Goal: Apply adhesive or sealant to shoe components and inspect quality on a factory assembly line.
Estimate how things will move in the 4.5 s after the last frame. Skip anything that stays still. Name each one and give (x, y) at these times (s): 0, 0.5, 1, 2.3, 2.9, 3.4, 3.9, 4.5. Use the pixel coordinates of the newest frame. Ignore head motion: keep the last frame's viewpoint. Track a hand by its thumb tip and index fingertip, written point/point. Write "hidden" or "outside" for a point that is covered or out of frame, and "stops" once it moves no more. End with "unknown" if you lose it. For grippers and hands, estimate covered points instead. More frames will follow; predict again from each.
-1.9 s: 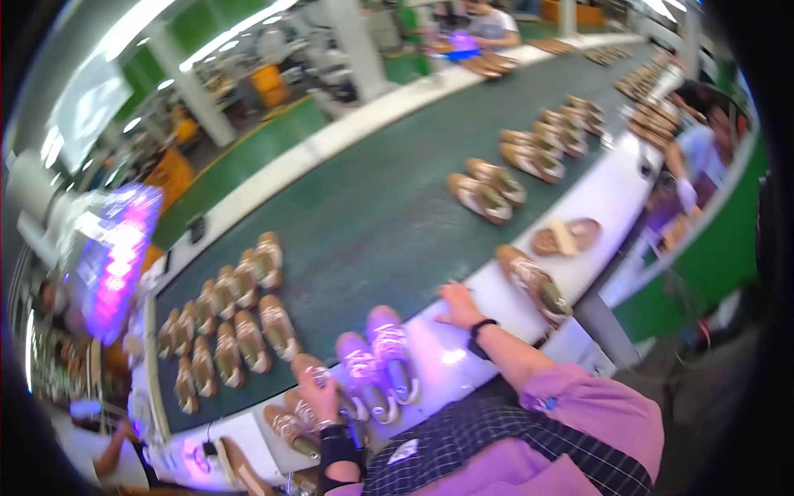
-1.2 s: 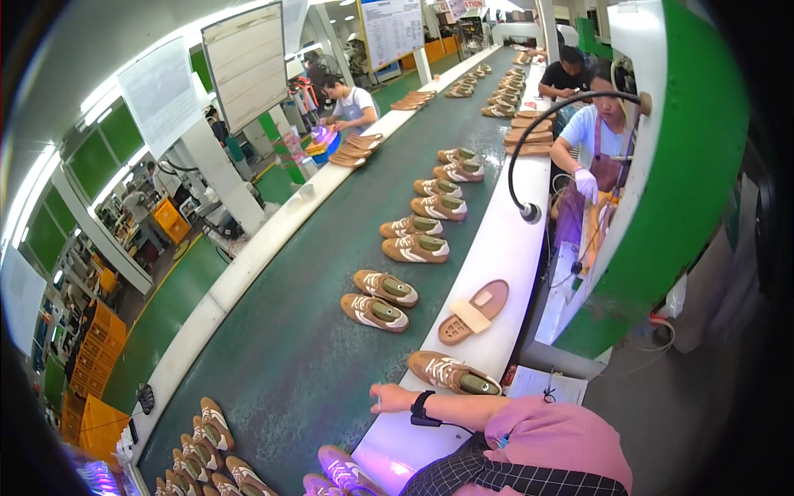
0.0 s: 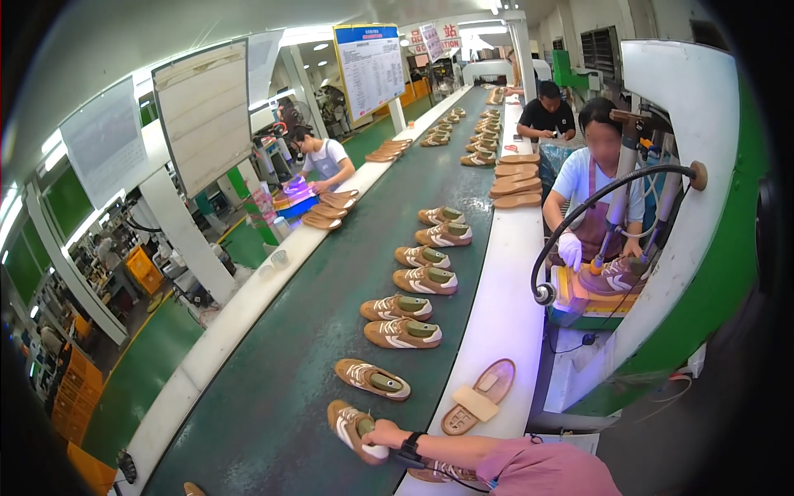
brown sneaker with white laces: (356, 432) (315, 495) (315, 495) hidden hidden hidden hidden hidden
brown sneaker with white laces: (372, 378) (372, 378) (364, 381) outside outside outside outside outside
right hand: (362, 442)/(374, 438) (355, 481)/(348, 462) (374, 397)/(380, 378) outside outside outside outside outside

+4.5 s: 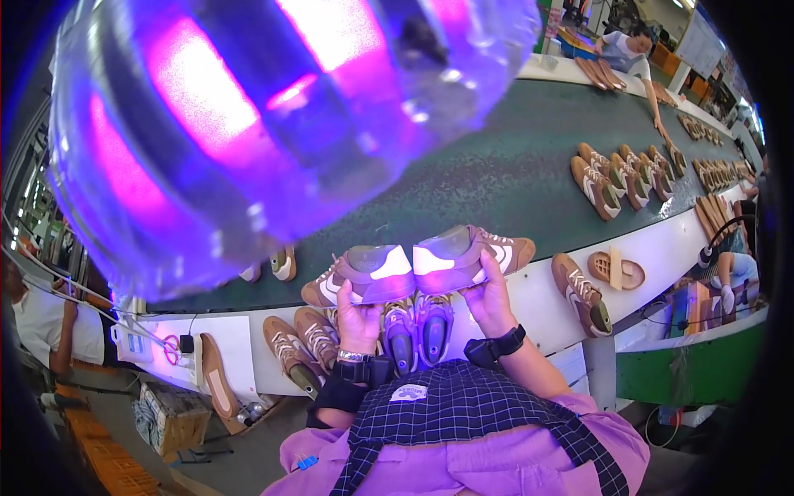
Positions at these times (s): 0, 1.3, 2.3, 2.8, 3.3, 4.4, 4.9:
brown sneaker with white laces: (362, 277) (379, 286) (318, 221) (320, 222) (317, 222) (298, 229) (298, 229)
brown sneaker with white laces: (469, 258) (472, 258) (459, 273) (361, 160) (312, 159) stops
brown sneaker with white laces: (594, 187) (594, 187) (594, 187) (594, 187) (594, 187) (582, 195) (561, 211)
left hand: (345, 281)/(356, 270) (345, 284)/(351, 275) (325, 249)/(301, 239) (323, 254)/(301, 241) (320, 251)/(299, 240) (442, 309)/(424, 294) (436, 302)/(419, 296)
right hand: (487, 253)/(474, 242) (480, 255)/(472, 246) (472, 255)/(443, 267) (361, 148)/(344, 154) (418, 201)/(416, 212) (596, 210)/(595, 213) unknown

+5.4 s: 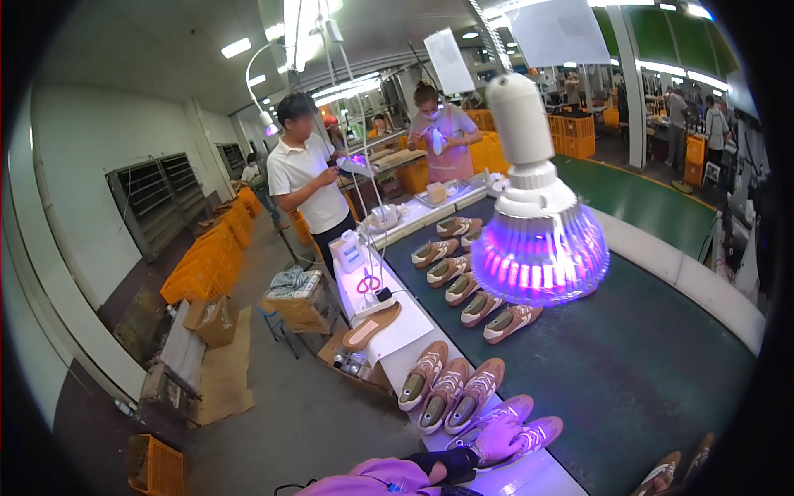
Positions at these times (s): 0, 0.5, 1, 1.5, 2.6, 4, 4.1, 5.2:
brown sneaker with white laces: (615, 477) (573, 465) (549, 468) (541, 469) (540, 466) (534, 472) (535, 471) (545, 465)
left hand: (522, 442)/(521, 431) (522, 448)/(525, 432) (492, 444)/(508, 421) stops

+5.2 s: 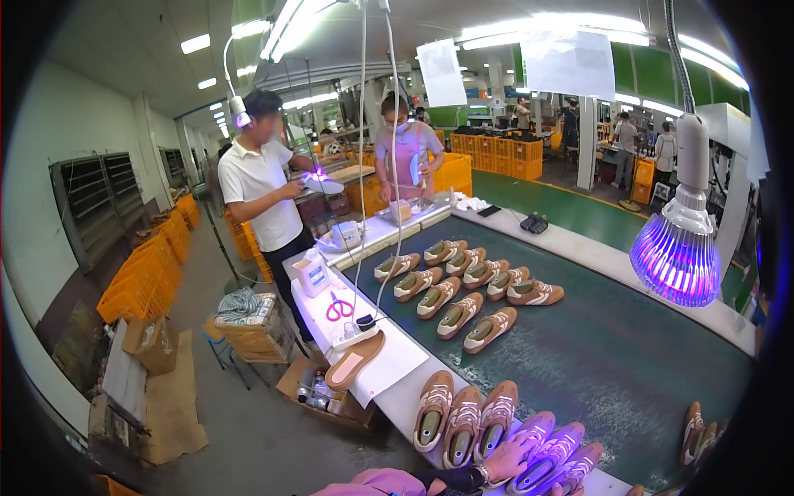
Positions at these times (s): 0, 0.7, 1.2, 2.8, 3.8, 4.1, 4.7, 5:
brown sneaker with white laces: (572, 469) (578, 465) (574, 469) (605, 464) (588, 462) (605, 459) (603, 446) (587, 443)
brown sneaker with white laces: (691, 433) (691, 433) (691, 433) (691, 433) (685, 423) (669, 430) (662, 445) (650, 442)
right hand: (552, 487)/(573, 482) (554, 487)/(569, 485) (557, 486)/(574, 482) (603, 475)/(602, 470) (675, 438)/(685, 432) (669, 440)/(672, 434) (668, 450)/(661, 449) (660, 467)/(642, 448)

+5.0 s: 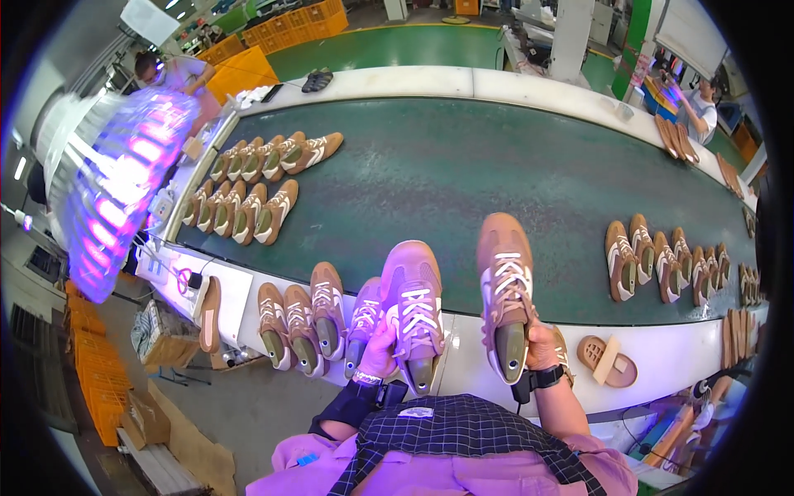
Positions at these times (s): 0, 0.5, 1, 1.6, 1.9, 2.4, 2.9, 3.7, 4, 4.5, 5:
brown sneaker with white laces: (413, 312) (359, 322) (358, 320) (334, 285) (334, 286) (341, 284) (345, 307) (344, 295) (349, 304) (354, 312) (405, 321)
brown sneaker with white laces: (505, 293) (412, 316) (406, 341) (428, 298) (443, 290) (449, 299) (459, 308) (446, 307) (468, 350) (489, 353) (489, 330)
left hand: (392, 321)/(405, 303) (350, 325)/(372, 322) (347, 305)/(368, 307) (318, 292)/(338, 272) (321, 289)/(334, 274) (326, 287)/(339, 276) (328, 288)/(338, 280) (326, 296)/(339, 282) (325, 301)/(347, 281) (332, 305)/(357, 289) (375, 312)/(410, 299)
right hand: (531, 332)/(500, 300) (452, 331)/(400, 323) (427, 326)/(375, 326) (439, 306)/(419, 288) (438, 299)/(435, 279) (440, 304)/(434, 290) (439, 307)/(433, 296) (454, 315)/(443, 303) (481, 355)/(465, 344) (505, 365)/(484, 352) (446, 382)/(489, 342)

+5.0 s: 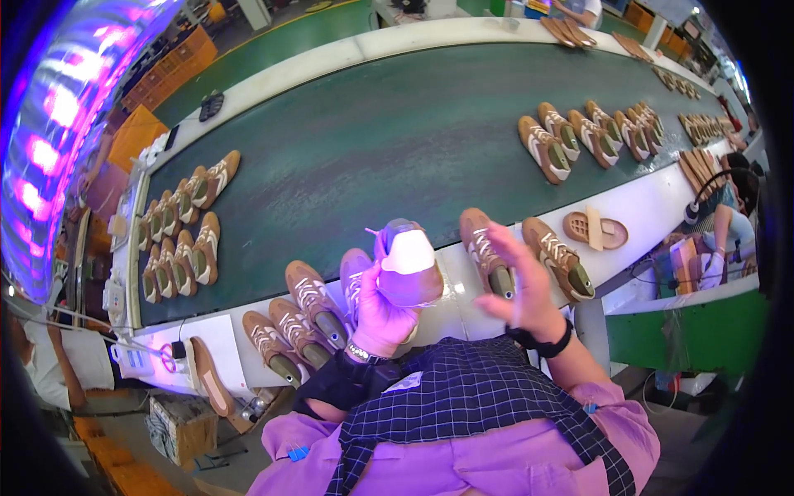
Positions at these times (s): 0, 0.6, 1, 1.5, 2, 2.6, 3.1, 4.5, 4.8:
brown sneaker with white laces: (407, 263) (449, 267) (449, 267) (448, 274) (437, 288) (398, 302) (384, 324) (374, 285) (375, 286)
thin applicator brush: hidden (485, 294) (490, 295) (484, 303) (478, 279) (493, 240) (431, 246) (417, 215) (416, 217)
left hand: (376, 267)/(400, 241) (424, 296)/(421, 253) (455, 296)/(438, 232) (448, 300)/(439, 243) (447, 315)/(418, 262) (422, 316)/(389, 281) (399, 337)/(369, 304) (383, 301)/(361, 264) (382, 302)/(361, 265)
right hand: (478, 295)/(495, 236) (458, 298)/(462, 247) (468, 292)/(457, 241) (465, 298)/(458, 248) (468, 291)/(451, 253) (470, 244)/(457, 237) (404, 285)/(395, 287) (387, 253)/(386, 246) (387, 253)/(386, 246)

